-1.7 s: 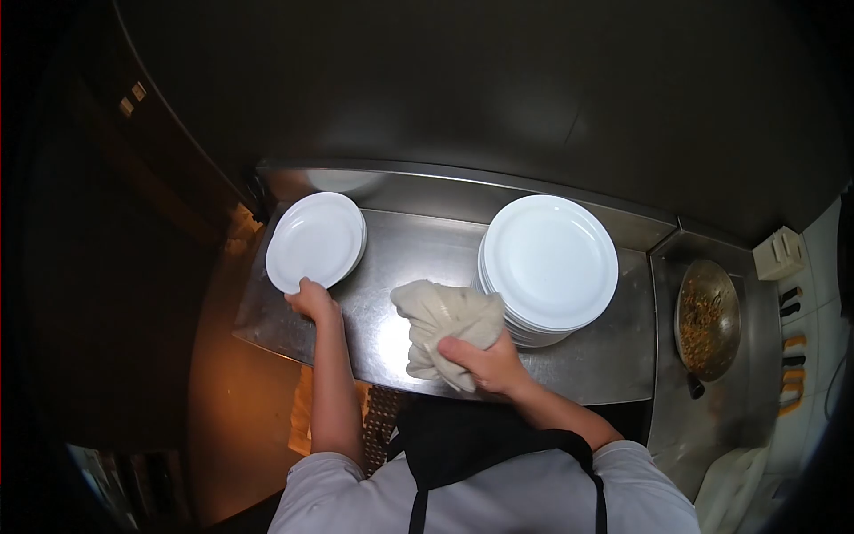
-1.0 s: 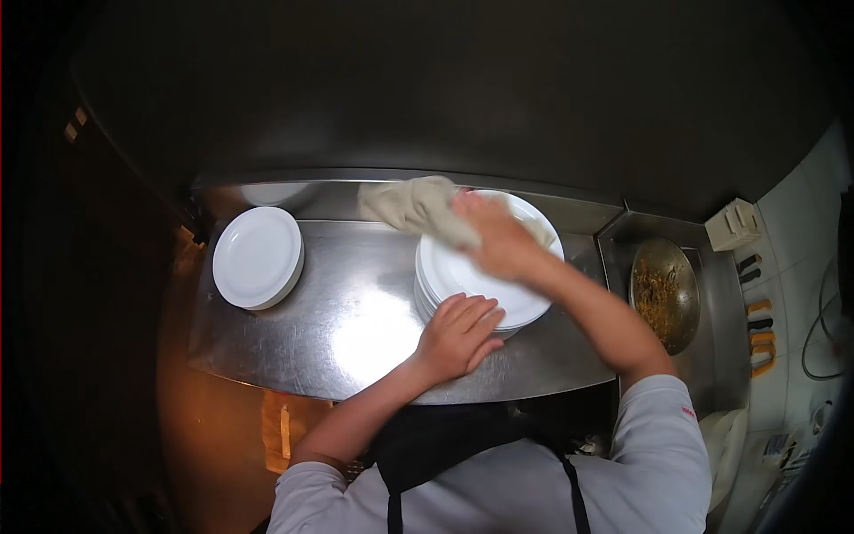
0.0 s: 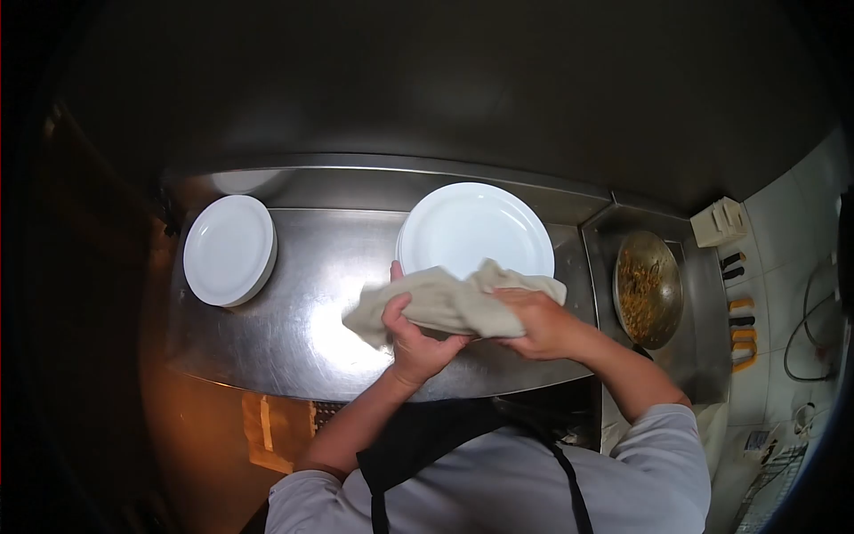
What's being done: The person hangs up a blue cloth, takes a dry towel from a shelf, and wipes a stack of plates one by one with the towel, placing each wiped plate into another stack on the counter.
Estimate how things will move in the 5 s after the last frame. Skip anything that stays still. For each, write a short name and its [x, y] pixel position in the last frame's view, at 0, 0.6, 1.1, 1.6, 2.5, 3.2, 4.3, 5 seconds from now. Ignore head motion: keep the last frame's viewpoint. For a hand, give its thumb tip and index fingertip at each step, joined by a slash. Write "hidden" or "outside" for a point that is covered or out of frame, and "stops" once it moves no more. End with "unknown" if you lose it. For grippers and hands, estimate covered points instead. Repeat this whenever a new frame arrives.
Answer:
beige towel: [451, 302] [542, 220] [518, 246] [521, 243] [478, 241] [447, 301] [531, 234] [508, 297]
white plate: [476, 251] [476, 251] [476, 251] [476, 251] [476, 251] [476, 251] [481, 246] [395, 251]
left hand: [474, 329]/[409, 293] [493, 216]/[512, 191] [488, 238]/[481, 213] [595, 250]/[584, 238] [310, 448]/[293, 440] [388, 363]/[370, 332] [431, 210]/[411, 189] [343, 221]/[355, 216]
right hand: [490, 338]/[480, 297] [570, 166]/[518, 173] [581, 155]/[566, 156] [595, 167]/[600, 156] [472, 264]/[489, 205] [458, 346]/[432, 285] [528, 228]/[544, 191] [473, 266]/[461, 215]

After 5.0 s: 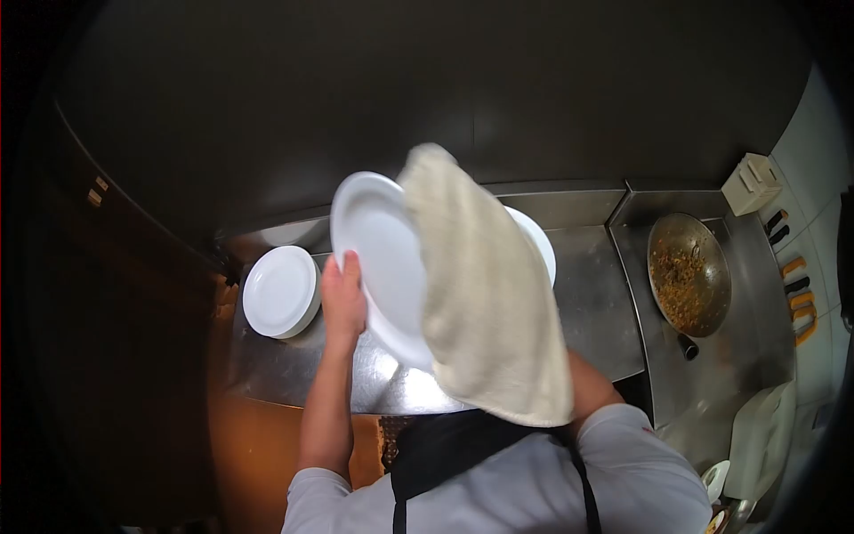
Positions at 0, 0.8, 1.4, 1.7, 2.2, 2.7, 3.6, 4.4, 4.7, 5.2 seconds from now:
beige towel: [487, 294] [329, 307] [350, 263] [358, 259] [344, 363] [361, 336] [456, 303] [511, 244] [433, 249] [533, 241]
white plate: [398, 270] [294, 323] [272, 281] [270, 280] [271, 319] [279, 291] stops
white plate: [528, 254] [528, 254] [528, 254] [528, 254] [528, 254] [528, 254] [528, 254] [528, 254] [528, 254] [477, 267]
left hand: [353, 251]/[366, 247] [271, 313]/[286, 309] [235, 327]/[238, 314] [217, 323]/[219, 308] [247, 348]/[248, 342] [256, 328]/[259, 337] [482, 347]/[413, 287] [484, 334]/[404, 276] [484, 334]/[411, 272] [432, 240]/[422, 231]
right hand: [433, 267]/[424, 228] [293, 380]/[283, 345] [301, 286]/[308, 281] [315, 250]/[314, 249] [313, 384]/[315, 367] [358, 365]/[354, 320] [465, 336]/[431, 304] [518, 270]/[512, 228] [425, 279]/[415, 234] [523, 251]/[536, 217]

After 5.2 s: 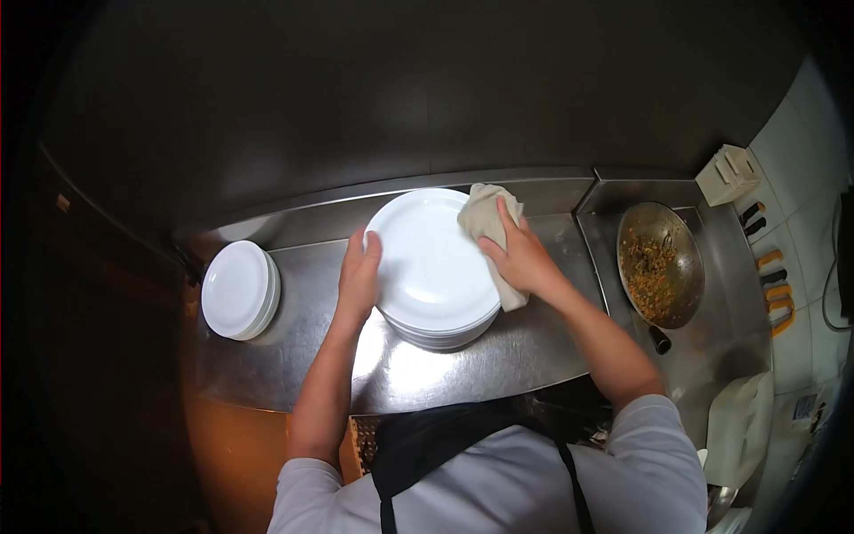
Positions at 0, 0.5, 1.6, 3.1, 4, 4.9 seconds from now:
beige towel: [492, 234] [463, 116] [356, 362] [227, 356] [284, 331] [296, 369]
white plate: [436, 259] [458, 253] [280, 294] [231, 339] [252, 330] [226, 317]
left hand: [382, 237]/[374, 225] [389, 211]/[392, 207] [225, 294]/[239, 289] [260, 319]/[270, 314] [215, 323]/[225, 323] [214, 348]/[210, 345]
right hand: [481, 245]/[496, 208] [485, 143]/[447, 148] [301, 309]/[284, 300] [240, 412]/[228, 321] [269, 349]/[271, 318] [293, 371]/[294, 357]

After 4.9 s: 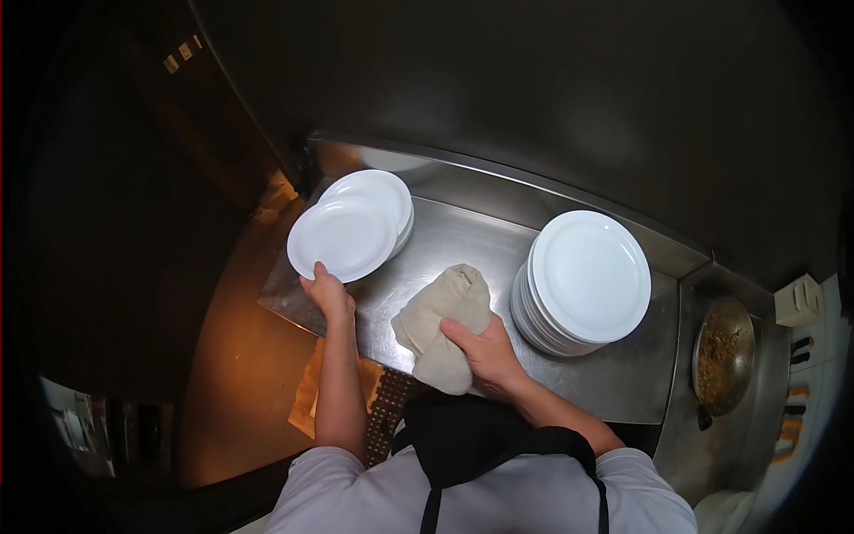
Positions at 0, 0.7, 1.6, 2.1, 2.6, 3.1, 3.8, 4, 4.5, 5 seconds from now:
beige towel: [442, 320] [645, 240] [575, 297] [577, 319] [549, 289] [634, 257] [573, 254] [602, 329] [666, 257] [636, 307]
white plate: [342, 238] [366, 211] stops
white plate: [590, 275] [590, 275] [590, 275] [590, 275] [590, 275] [590, 275] [590, 275] [590, 275] [608, 249] [524, 232]
left hand: [317, 262]/[310, 257] [550, 344]/[565, 328] [576, 344]/[581, 333] [579, 333]/[523, 263] [557, 358]/[548, 286] [586, 340]/[536, 257] [572, 340]/[533, 265] [568, 324]/[533, 254] [590, 219]/[573, 206] [509, 208]/[515, 209]
right hand: [443, 322]/[440, 308] [631, 277]/[634, 254] [583, 351]/[580, 309] [600, 363]/[595, 326] [558, 334]/[547, 302] [624, 249]/[631, 218] [546, 282]/[551, 232] [589, 355]/[585, 311] [661, 259]/[681, 229] [608, 325]/[628, 263]

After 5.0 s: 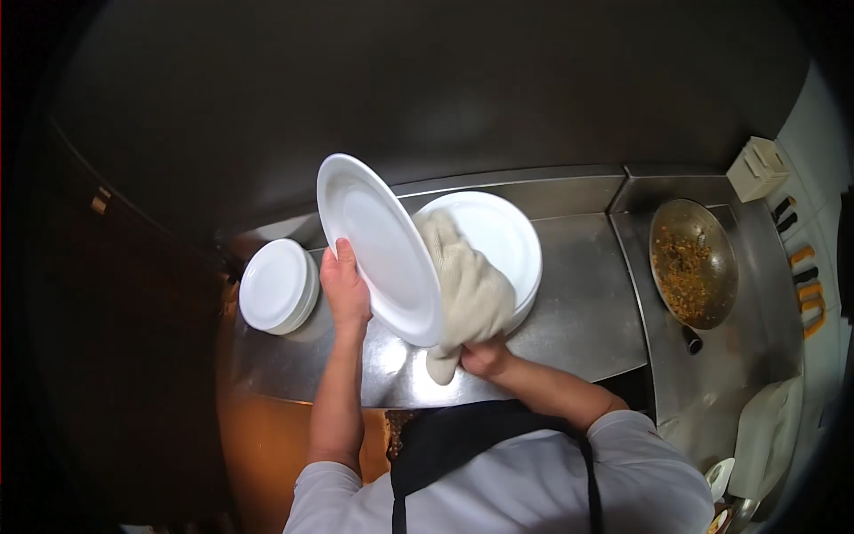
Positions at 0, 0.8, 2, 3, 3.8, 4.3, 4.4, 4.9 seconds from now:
beige towel: [464, 287] [310, 290] [348, 353] [438, 260] [457, 211] [471, 315] [485, 281] [420, 254]
white plate: [379, 250] [321, 337] [261, 309] [267, 284] stops
left hand: [340, 241]/[356, 236] [286, 308]/[302, 300] [256, 339]/[249, 339] [468, 358]/[466, 339] [465, 331]/[460, 316] [455, 328]/[441, 324] [457, 325]/[438, 324] [462, 325]/[386, 285]
right hand: [429, 320]/[439, 246] [317, 331]/[302, 302] [359, 339]/[345, 335] [456, 278]/[415, 254] [461, 232]/[440, 202] [487, 341]/[465, 302] [510, 306]/[491, 265] [412, 290]/[400, 239]

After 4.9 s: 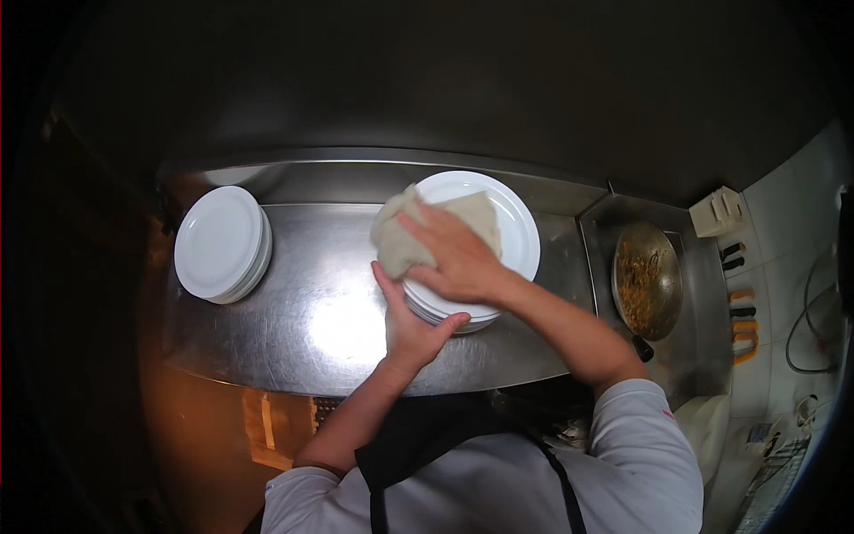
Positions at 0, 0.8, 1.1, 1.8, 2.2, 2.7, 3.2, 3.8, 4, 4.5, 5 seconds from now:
beige towel: [427, 234] [525, 212] [602, 189] [373, 259] [332, 222] [434, 176] [312, 333] [342, 332] [372, 324] [418, 270] [450, 202]
white plate: [467, 243] [469, 234] [489, 225] [319, 276] [289, 317] [293, 241] [242, 234] [209, 251] [214, 242] stops
left hand: [464, 317]/[378, 263] [432, 205]/[399, 183] [420, 185]/[412, 183] [310, 263]/[326, 260] [303, 278]/[324, 275] [212, 272]/[217, 239] [212, 292]/[203, 283] [204, 297]/[195, 296] [210, 280]/[195, 295] [462, 350]/[465, 334] [464, 322]/[465, 306]
right hand: [412, 273]/[406, 213] [517, 235]/[536, 191] [578, 219]/[582, 169] [361, 307]/[355, 253] [314, 288]/[305, 250] [391, 202]/[395, 184] [294, 350]/[293, 323] [329, 353]/[324, 327] [362, 343]/[359, 312] [435, 308]/[406, 264] [450, 229]/[438, 192]

